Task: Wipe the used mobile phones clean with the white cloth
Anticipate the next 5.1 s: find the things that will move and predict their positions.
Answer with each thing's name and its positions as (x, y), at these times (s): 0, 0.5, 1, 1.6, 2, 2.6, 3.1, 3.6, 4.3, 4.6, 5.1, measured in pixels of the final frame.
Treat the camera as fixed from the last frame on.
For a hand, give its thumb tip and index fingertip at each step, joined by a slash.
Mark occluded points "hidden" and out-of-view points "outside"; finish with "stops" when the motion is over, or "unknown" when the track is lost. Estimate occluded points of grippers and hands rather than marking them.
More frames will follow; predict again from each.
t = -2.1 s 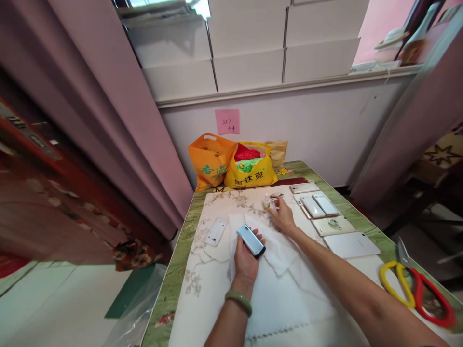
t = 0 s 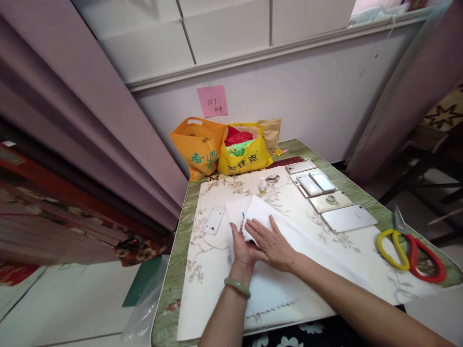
light blue and black keypad phone: (246, 226) (249, 224) (255, 227) (257, 237) (258, 231) (250, 228) (251, 224) (261, 232) (263, 212) (265, 213) (253, 200)
white cloth with zigzag edge: (279, 253) (280, 251) (279, 250) (279, 253) (279, 254) (281, 255) (280, 256) (281, 253) (285, 247) stops
left hand: (235, 223)/(249, 219) (235, 222)/(252, 217) (237, 220)/(254, 214) (242, 219)/(254, 215) (250, 220)/(255, 214) (247, 222)/(252, 220) (252, 223)/(259, 222) (256, 223)/(258, 221) (263, 208)/(263, 211) (266, 208)/(264, 213) (253, 197)/(254, 203)
right hand: (250, 255)/(245, 227) (261, 278)/(253, 237) (259, 247)/(257, 218) (251, 234)/(246, 214) (258, 227)/(256, 208) (268, 249)/(260, 241) (257, 233)/(259, 230) (262, 214)/(263, 209) (269, 207)/(267, 211) stops

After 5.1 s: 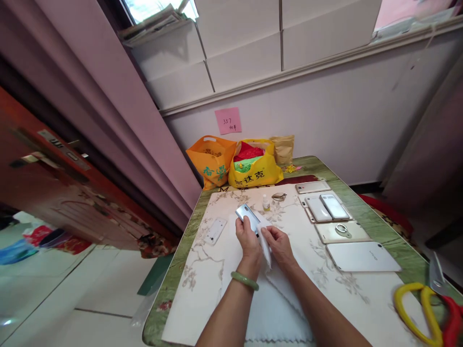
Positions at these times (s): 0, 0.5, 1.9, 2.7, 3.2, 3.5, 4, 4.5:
light blue and black keypad phone: (248, 219) (256, 244) (251, 221) (262, 240) (263, 245) (266, 243) (248, 230) (249, 235)
left hand: (248, 216)/(249, 222) (254, 237)/(259, 244) (250, 220)/(250, 231) (265, 246)/(263, 253) (268, 243)/(263, 252) (270, 243)/(264, 252) (255, 232)/(247, 229) (244, 229)/(244, 232)
right hand: (263, 230)/(262, 235) (269, 228)/(269, 237) (259, 239)/(264, 247) (271, 228)/(272, 236) (267, 231)/(267, 232) (274, 226)/(273, 233) (262, 237)/(262, 242) (261, 240)/(262, 242)

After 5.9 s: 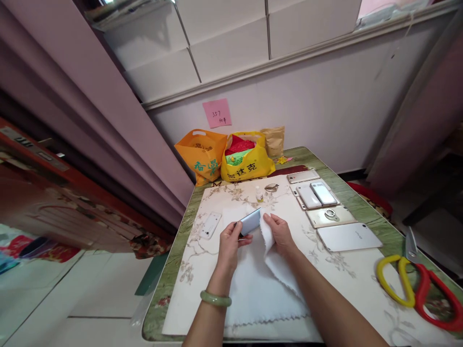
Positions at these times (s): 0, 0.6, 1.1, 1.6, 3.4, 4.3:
light blue and black keypad phone: (250, 223) (252, 234) (251, 220) (263, 228) (262, 231) (257, 232)
left hand: (245, 223)/(246, 226) (253, 235)/(253, 235) (248, 226)/(244, 225) (259, 234)/(261, 234) (256, 234)/(255, 233) (253, 231)/(261, 236)
right hand: (266, 215)/(263, 220) (266, 216)/(260, 212) (277, 209)/(271, 207) (270, 213)/(263, 212) (266, 216)/(257, 217) (264, 218)/(260, 219)

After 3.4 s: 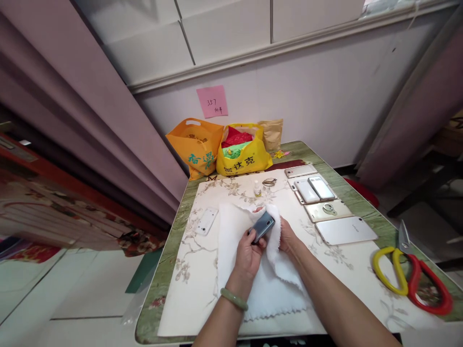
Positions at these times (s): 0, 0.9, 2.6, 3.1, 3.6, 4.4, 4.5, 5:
light blue and black keypad phone: (262, 227) (257, 228) (250, 226) (254, 234) hidden hidden hidden (248, 237)
white cloth with zigzag edge: (273, 260) (273, 262) (271, 258) (270, 259) (259, 263) (253, 264) (256, 264) (266, 266)
left hand: (256, 230)/(255, 229) (252, 226)/(260, 231) (256, 227)/(251, 225) (244, 225)/(252, 228) (239, 226)/(255, 219) (227, 230)/(246, 219) (227, 227)/(245, 216) (227, 223)/(249, 215)
right hand: (267, 212)/(257, 212) (266, 214)/(261, 215) (274, 208)/(259, 214) (276, 210)/(259, 204) (247, 229)/(249, 208) (237, 244)/(233, 226) (234, 236)/(233, 221) (250, 218)/(253, 201)

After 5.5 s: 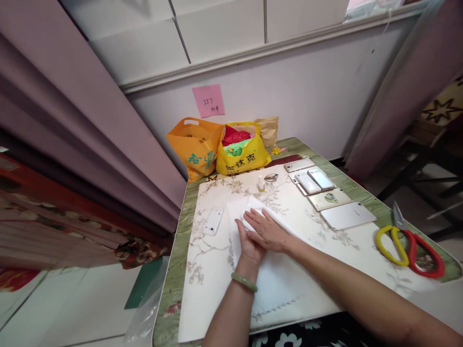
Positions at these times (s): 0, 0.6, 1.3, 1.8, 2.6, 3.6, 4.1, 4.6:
white cloth with zigzag edge: (277, 254) (281, 250) (281, 249) (284, 249) (290, 254) (290, 255) (283, 256) (282, 255)
left hand: (240, 220)/(256, 211) (240, 221)/(257, 216) (243, 221)/(260, 220) (241, 219)/(258, 215) (249, 218)/(261, 214) (248, 217)/(262, 214) (243, 219)/(257, 209) (241, 219)/(258, 211)
right hand: (247, 236)/(243, 218) (260, 261)/(259, 227) (258, 263)/(253, 231) (263, 265)/(262, 231) (281, 206)/(282, 209) (268, 207)/(271, 213) (242, 224)/(244, 208) (255, 225)/(254, 205)

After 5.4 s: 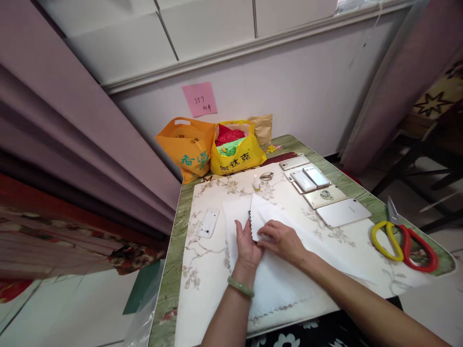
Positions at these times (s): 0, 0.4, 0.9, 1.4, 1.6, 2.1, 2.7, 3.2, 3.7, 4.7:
light blue and black keypad phone: (251, 225) (253, 222) (247, 227) (258, 233) (254, 226) (256, 229) (257, 231) (258, 230) (253, 223) (250, 225)
right hand: (260, 241)/(260, 236) (262, 239)/(264, 237) (254, 221)/(249, 212) (244, 215)/(246, 200) (250, 228)/(251, 207) (247, 216)/(245, 201) (260, 224)/(257, 219) (253, 222)/(254, 221) (261, 240)/(262, 239) (258, 244)/(260, 242)

